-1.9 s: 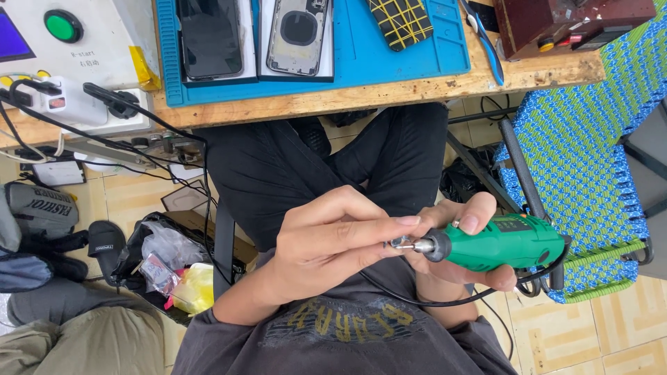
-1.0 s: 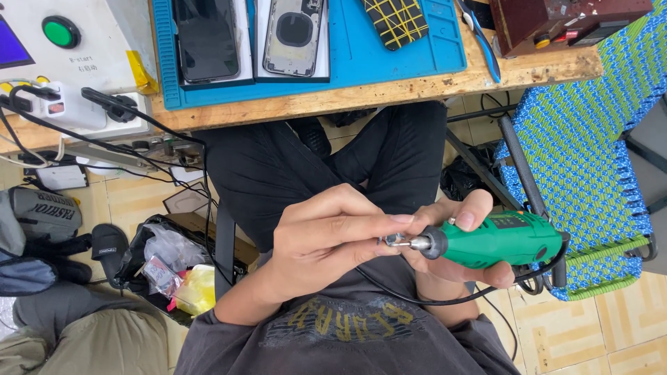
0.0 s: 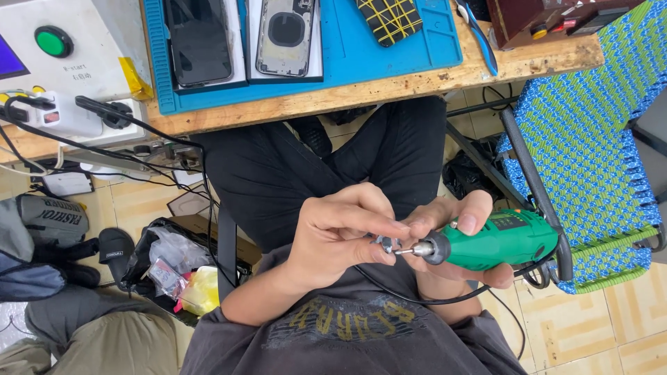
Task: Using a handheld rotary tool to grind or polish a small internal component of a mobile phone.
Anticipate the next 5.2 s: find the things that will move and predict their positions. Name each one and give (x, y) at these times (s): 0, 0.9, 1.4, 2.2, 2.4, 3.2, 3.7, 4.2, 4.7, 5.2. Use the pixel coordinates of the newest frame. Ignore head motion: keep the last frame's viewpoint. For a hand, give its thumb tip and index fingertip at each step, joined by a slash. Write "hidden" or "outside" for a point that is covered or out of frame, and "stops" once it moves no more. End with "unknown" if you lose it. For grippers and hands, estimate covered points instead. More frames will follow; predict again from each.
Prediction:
right hand: (506, 279)/(463, 229) (504, 278)/(463, 228) (507, 277)/(466, 231) (509, 283)/(466, 235) (508, 284)/(464, 237) (503, 284)/(464, 235) (508, 288)/(475, 231) (506, 290)/(471, 232) stops

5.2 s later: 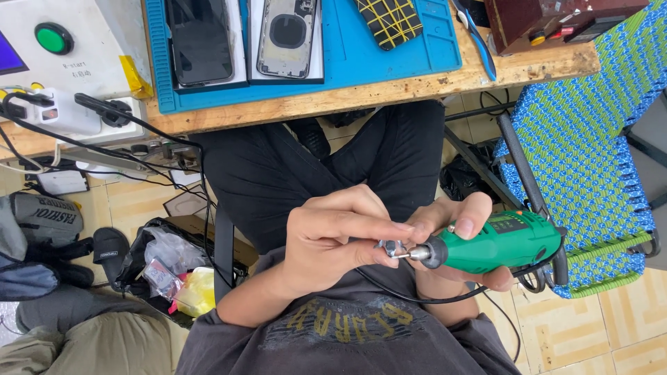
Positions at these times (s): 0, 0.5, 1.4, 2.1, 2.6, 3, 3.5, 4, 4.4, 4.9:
green rotary tool: (492, 242) (490, 240) (491, 241) (492, 244) (502, 237) (512, 225) (447, 220) (442, 219) (457, 220) (452, 218)
small metal phone component: (392, 247) (388, 247) (388, 248) (387, 254) (366, 225) (357, 211) (365, 194) (372, 194) (388, 195) (387, 188)
left hand: (397, 258)/(403, 228) (395, 259)/(401, 229) (397, 259)/(400, 233) (394, 265)/(397, 237) (372, 232)/(375, 208) (362, 219)/(370, 193) (357, 203)/(339, 178) (365, 205)/(350, 176) (385, 215)/(359, 176) (382, 196)/(364, 176)
right hand: (503, 296)/(466, 236) (499, 293)/(463, 235) (502, 291)/(466, 236) (505, 296)/(469, 238) (523, 281)/(488, 226) (519, 256)/(530, 184) (391, 213)/(428, 173) (383, 198)/(420, 170) (402, 196)/(447, 173) (392, 181)/(437, 163)

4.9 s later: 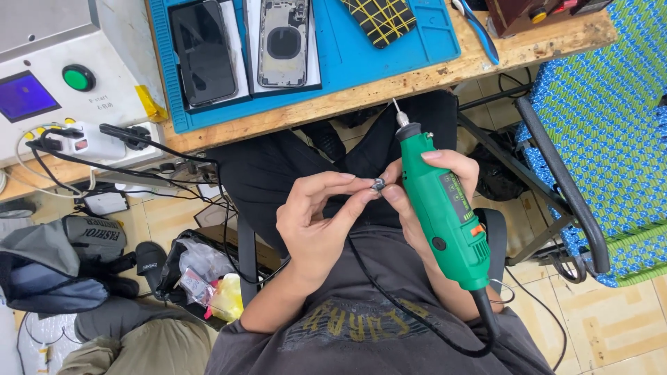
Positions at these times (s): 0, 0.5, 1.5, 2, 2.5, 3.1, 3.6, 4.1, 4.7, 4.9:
green rotary tool: (444, 209) (443, 212) (448, 216) (443, 221) (450, 222) (479, 232) (465, 307) (453, 311) stops
small metal phone component: (377, 184) (378, 186) (383, 190) (380, 190) (378, 221) (344, 209) (326, 260) (324, 269) (328, 273) (329, 274)
left hand: (373, 193)/(352, 175) (383, 193)/(371, 180) (382, 192)/(378, 188) (372, 192)/(374, 185) (380, 228)/(379, 205) (356, 220)/(336, 202) (333, 269)/(323, 248) (326, 274)/(323, 258) (331, 275)/(326, 257) (333, 275)/(328, 257)
right hand: (383, 177)/(424, 156) (382, 174)/(411, 163) (387, 185)/(411, 174) (383, 198)/(410, 174) (373, 218)/(399, 185) (426, 247)/(456, 180) (437, 341)/(430, 283) (409, 343)/(417, 296) (413, 347)/(420, 294) (414, 345)/(419, 295)

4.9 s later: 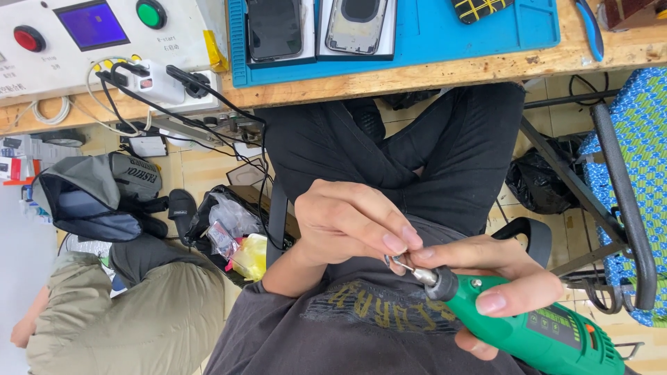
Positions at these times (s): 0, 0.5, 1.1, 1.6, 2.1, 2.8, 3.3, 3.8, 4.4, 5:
green rotary tool: (527, 328) (530, 329) (530, 332) (531, 333) (531, 333) (532, 334) (534, 335) (532, 337) (532, 337) (542, 316)
small metal phone component: (392, 259) (394, 261) (394, 262) (395, 261) (395, 262) (396, 265) (397, 265) (397, 263) (396, 262) (408, 273)
left hand: (395, 261)/(395, 242) (399, 264)/(401, 245) (398, 265)/(399, 246) (397, 268)/(401, 247) (399, 267)/(400, 248) (401, 267)/(403, 249) (401, 267)/(402, 248) (400, 270)/(401, 250) (395, 271)/(399, 250) (403, 278)/(408, 257)
right hand: (470, 351)/(489, 302) (466, 343)/(493, 303) (474, 354)/(492, 301) (461, 353)/(489, 304) (472, 355)/(492, 302) (465, 355)/(493, 307) (475, 357)/(495, 303) (461, 358)/(489, 309) (456, 360)/(488, 311) (512, 357)/(513, 301)

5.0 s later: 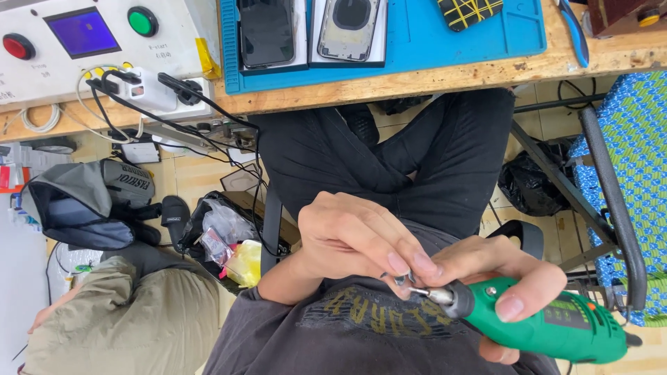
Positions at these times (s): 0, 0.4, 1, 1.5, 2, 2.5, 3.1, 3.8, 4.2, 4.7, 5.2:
green rotary tool: (535, 320) (536, 303) stops
small metal phone component: (402, 279) (406, 267) (406, 268) (408, 270) (408, 273) (415, 279) (417, 279) (417, 279) (418, 278) (415, 276) (415, 273)
left hand: (398, 284)/(402, 262) (409, 278)/(408, 253) (406, 276)/(410, 251) (405, 278)/(412, 251) (405, 278)/(410, 257) (413, 296)/(415, 266) (417, 299)/(417, 266) (418, 297)/(419, 266) (417, 295)/(419, 266) (415, 295)/(412, 263) (416, 293)/(412, 259)
right hand: (506, 361)/(506, 305) (515, 348)/(513, 288) (512, 342)/(509, 286) (508, 342)/(513, 285) (509, 342)/(511, 287) (513, 348)/(516, 291) (516, 346)/(517, 293) (515, 345)/(516, 296) (518, 345)/(517, 295) (516, 351)/(514, 292) (509, 343)/(515, 290)

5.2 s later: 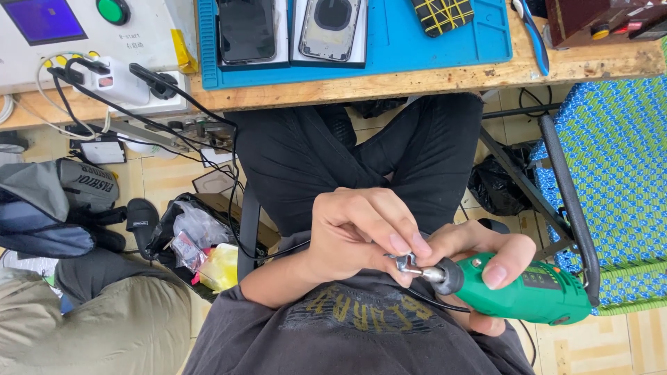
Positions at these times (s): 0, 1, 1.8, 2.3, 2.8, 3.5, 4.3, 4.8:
left hand: (403, 281)/(399, 248) (401, 280)/(396, 254) (395, 273)/(400, 254) (389, 271)/(398, 253) (397, 277)/(401, 253) (401, 276)/(403, 256) stops
right hand: (488, 327)/(492, 276) (497, 330)/(490, 281) (498, 329)/(493, 278) (496, 329)/(491, 277) (493, 325)/(492, 273) (498, 325)/(495, 277) (505, 331)/(499, 279) (497, 332)/(494, 282)

